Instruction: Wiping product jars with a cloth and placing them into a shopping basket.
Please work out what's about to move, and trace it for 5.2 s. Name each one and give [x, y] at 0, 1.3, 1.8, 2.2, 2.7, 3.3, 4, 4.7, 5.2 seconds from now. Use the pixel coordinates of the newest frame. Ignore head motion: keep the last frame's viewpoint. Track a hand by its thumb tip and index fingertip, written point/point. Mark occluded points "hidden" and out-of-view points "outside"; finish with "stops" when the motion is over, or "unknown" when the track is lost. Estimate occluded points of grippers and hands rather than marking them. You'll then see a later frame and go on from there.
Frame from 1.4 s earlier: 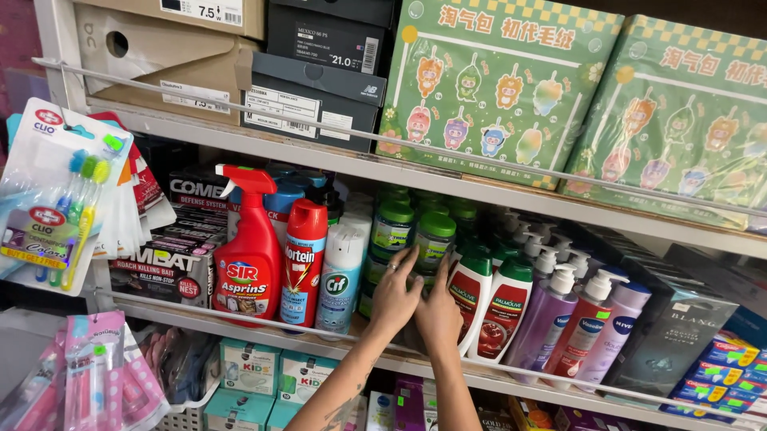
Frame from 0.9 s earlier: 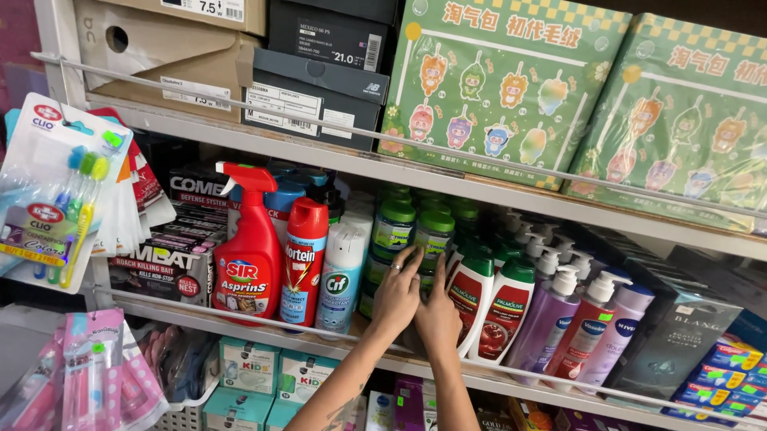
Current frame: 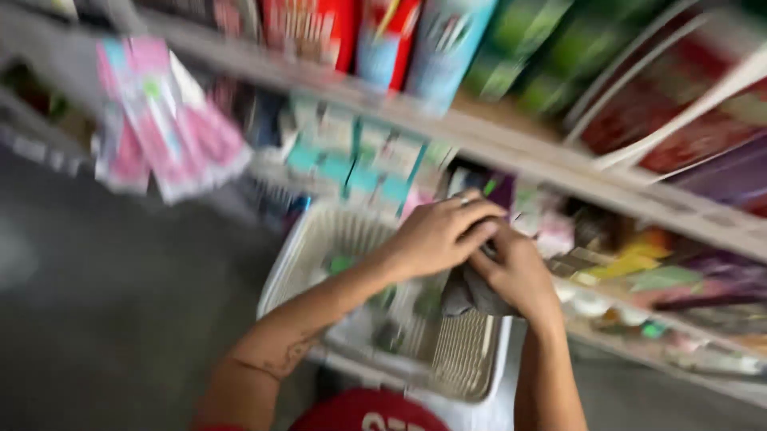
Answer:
grey cloth: [470, 291] [384, 322] [405, 267] [413, 240] [432, 271] [446, 239] [464, 288] [455, 294] [484, 265]
blue jar with green lid and white sticker: hidden [368, 341] [385, 283] [413, 292] [408, 253] [419, 243] [471, 247] [461, 254] [451, 262]
left hand: [490, 227]/[503, 216] [386, 348]/[373, 337] [372, 244]/[393, 268] [409, 251]/[410, 251] [371, 197]/[411, 215] [425, 234]/[431, 225] [482, 237]/[472, 211] [466, 213]/[473, 204] [427, 209]/[473, 226]
right hand: [467, 254]/[474, 240] [389, 302]/[384, 312] [376, 292]/[383, 265] [418, 253]/[417, 244] [457, 225]/[435, 210] [427, 259]/[462, 224] [529, 242]/[504, 218] [509, 237]/[478, 223] [511, 233]/[500, 235]

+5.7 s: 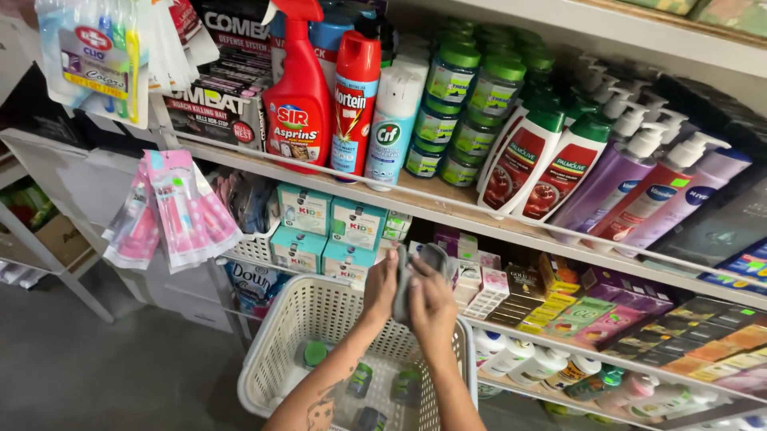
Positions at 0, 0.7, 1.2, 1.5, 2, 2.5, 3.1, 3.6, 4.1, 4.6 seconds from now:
grey cloth: [419, 273] [437, 292] [430, 298] [428, 302] [422, 288] [435, 300] [450, 312] [448, 301] [428, 309] [437, 302]
blue jar with green lid and white sticker: [404, 287] [404, 276] [407, 291] [409, 291] [417, 276] [429, 271] [435, 286] [424, 275] [422, 268] [440, 247]
left hand: [391, 250]/[407, 272] [362, 235]/[400, 241] [382, 237]/[387, 254] [383, 250]/[410, 262] [410, 253]/[421, 260] [405, 249]/[419, 243] [420, 249]/[418, 234] [422, 269]/[422, 248] [437, 278]/[423, 241] [439, 258]/[434, 208]
right hand: [412, 280]/[403, 276] [441, 266]/[446, 267] [436, 267]/[445, 260] [441, 266]/[425, 251] [420, 285]/[440, 261] [445, 273]/[453, 262] [451, 272]/[444, 262] [456, 272]/[434, 262] [446, 286]/[428, 276] [430, 278]/[454, 240]

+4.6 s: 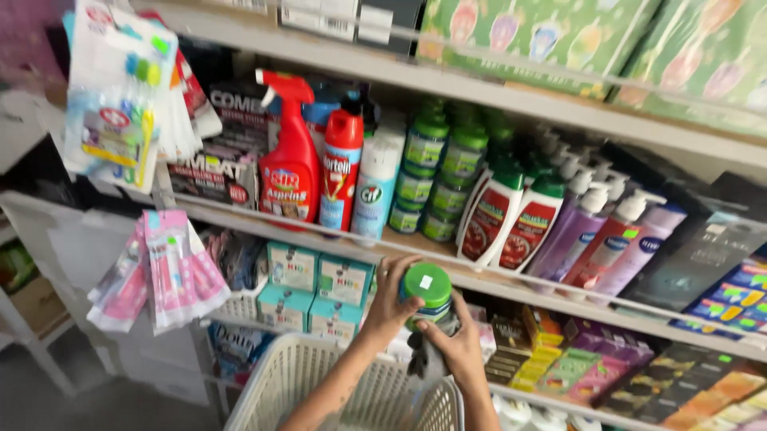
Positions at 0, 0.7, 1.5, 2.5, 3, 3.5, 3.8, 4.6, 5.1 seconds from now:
grey cloth: [427, 352] [422, 256] [435, 254] outside outside [384, 393] [381, 373] [416, 346] [390, 335]
blue jar with green lid and white sticker: [427, 296] [411, 213] stops
blue jar with green lid: [327, 416] [327, 416] [327, 416] [327, 416] outside [348, 382] [372, 352] [403, 322] [355, 323]
left hand: [424, 305]/[421, 258] [399, 218]/[393, 198] [404, 238]/[398, 222] [331, 430]/[335, 426] outside [359, 412]/[350, 375] [364, 349]/[377, 352] [389, 308]/[395, 305] [347, 302]/[365, 312]
right hand: [418, 327]/[441, 289] [405, 234]/[431, 224] [415, 238]/[430, 231] [353, 419]/[358, 411] outside [372, 384]/[381, 348] [386, 343]/[388, 327] [433, 320]/[416, 313] [394, 314]/[379, 297]

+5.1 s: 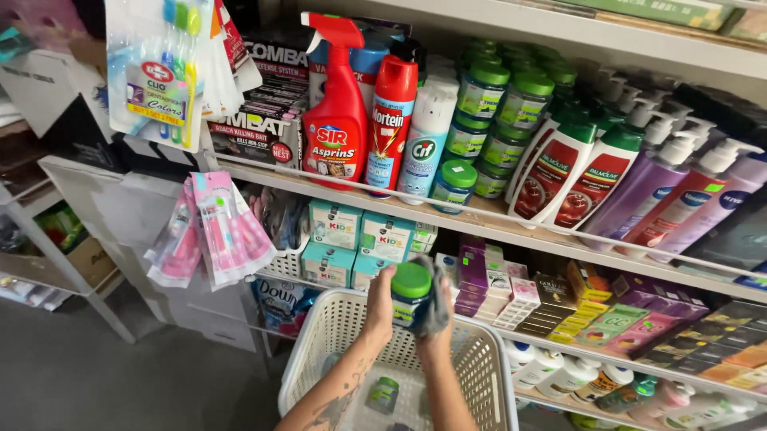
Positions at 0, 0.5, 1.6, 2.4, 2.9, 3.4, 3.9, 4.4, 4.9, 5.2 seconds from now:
grey cloth: [436, 302] [423, 296] [483, 305] [439, 295] [443, 302] [462, 301] [478, 311] [484, 305] [461, 292] [483, 284]
blue jar with green lid: [409, 295] [412, 303] [464, 302] [429, 285] [428, 294] [445, 287] [452, 291] [450, 288] [443, 281] [476, 238]
left hand: [389, 269]/[406, 278] [416, 286]/[426, 283] [447, 276]/[460, 284] [438, 280]/[438, 280] [412, 269]/[421, 265] [452, 276]/[454, 275] [429, 271]/[445, 265] [417, 264]/[446, 259] [419, 260]/[438, 264] [457, 219]/[468, 208]
right hand: [441, 282]/[423, 264] [407, 297]/[428, 268] [497, 286]/[474, 268] [423, 302]/[448, 269] [453, 283]/[462, 263] [467, 286]/[474, 262] [495, 288]/[467, 276] [499, 298]/[493, 286] [451, 298]/[469, 259] [467, 271]/[496, 228]

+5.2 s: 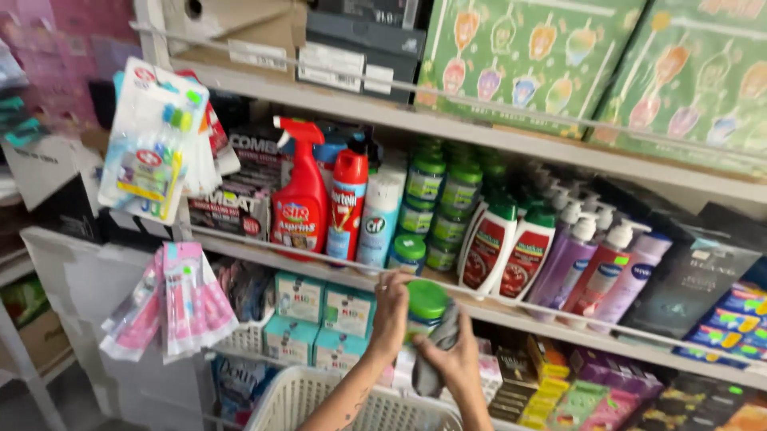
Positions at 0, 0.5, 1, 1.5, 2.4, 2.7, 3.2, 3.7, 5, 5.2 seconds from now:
grey cloth: [434, 357] [428, 263] [435, 262] [434, 267] [429, 289] [386, 400] outside outside [417, 375] [384, 368]
blue jar with green lid: [424, 310] [422, 232] [413, 229] [411, 223] [421, 224] stops
blue jar with green lid: hidden hidden hidden hidden hidden hidden outside outside [405, 381] [379, 355]
left hand: [404, 290]/[417, 281] [404, 260]/[406, 230] [407, 260]/[396, 226] [407, 267]/[401, 227] [408, 292]/[405, 256] [365, 392]/[363, 395] outside outside [388, 360]/[391, 359] [386, 341]/[391, 337]
right hand: [418, 342]/[446, 303] [415, 250]/[444, 232] [437, 250]/[440, 236] [435, 255]/[434, 246] [428, 271]/[438, 259] [372, 389]/[382, 370] outside outside [402, 344]/[401, 341] [361, 386]/[376, 350]

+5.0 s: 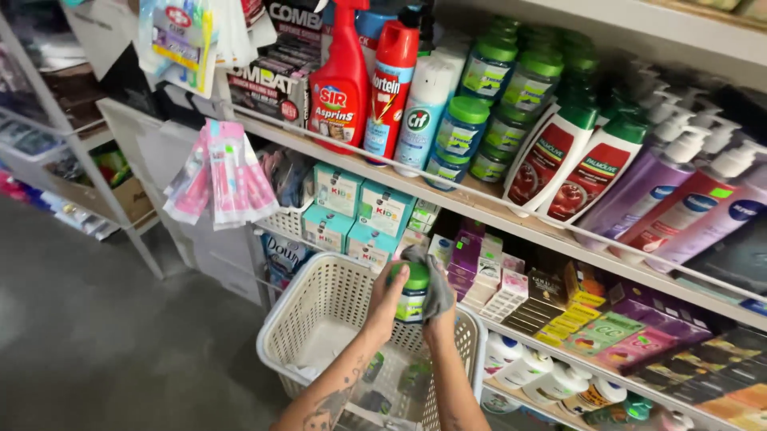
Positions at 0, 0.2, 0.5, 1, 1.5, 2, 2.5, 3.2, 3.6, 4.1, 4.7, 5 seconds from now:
grey cloth: [436, 285] [403, 273] [423, 286] [417, 264] [455, 297] [462, 287] [447, 295] [447, 279] [467, 295] [454, 266] [473, 265] [445, 280]
blue jar with green lid: [411, 291] [392, 267] [405, 264] [405, 273] [437, 275] [445, 292] [441, 268] [437, 283] [463, 260] [439, 264] [447, 282] [438, 257]
left hand: [407, 267]/[413, 266] [408, 249]/[415, 246] [393, 231]/[412, 235] [409, 242]/[417, 253] [425, 237]/[448, 254] [446, 256]/[445, 279] [411, 229]/[438, 242] [448, 264]/[456, 254] [452, 237]/[452, 239] [418, 226]/[451, 246] [438, 230]/[450, 231] [414, 221]/[443, 241]
right hand: [425, 255]/[426, 251] [378, 285]/[397, 256] [440, 249]/[429, 232] [436, 250]/[438, 230] [463, 264]/[467, 245] [468, 260]/[460, 244] [455, 279]/[477, 256] [439, 272]/[454, 248] [487, 273]/[483, 262] [452, 265]/[464, 261] [467, 252]/[460, 250] [436, 275]/[460, 254]

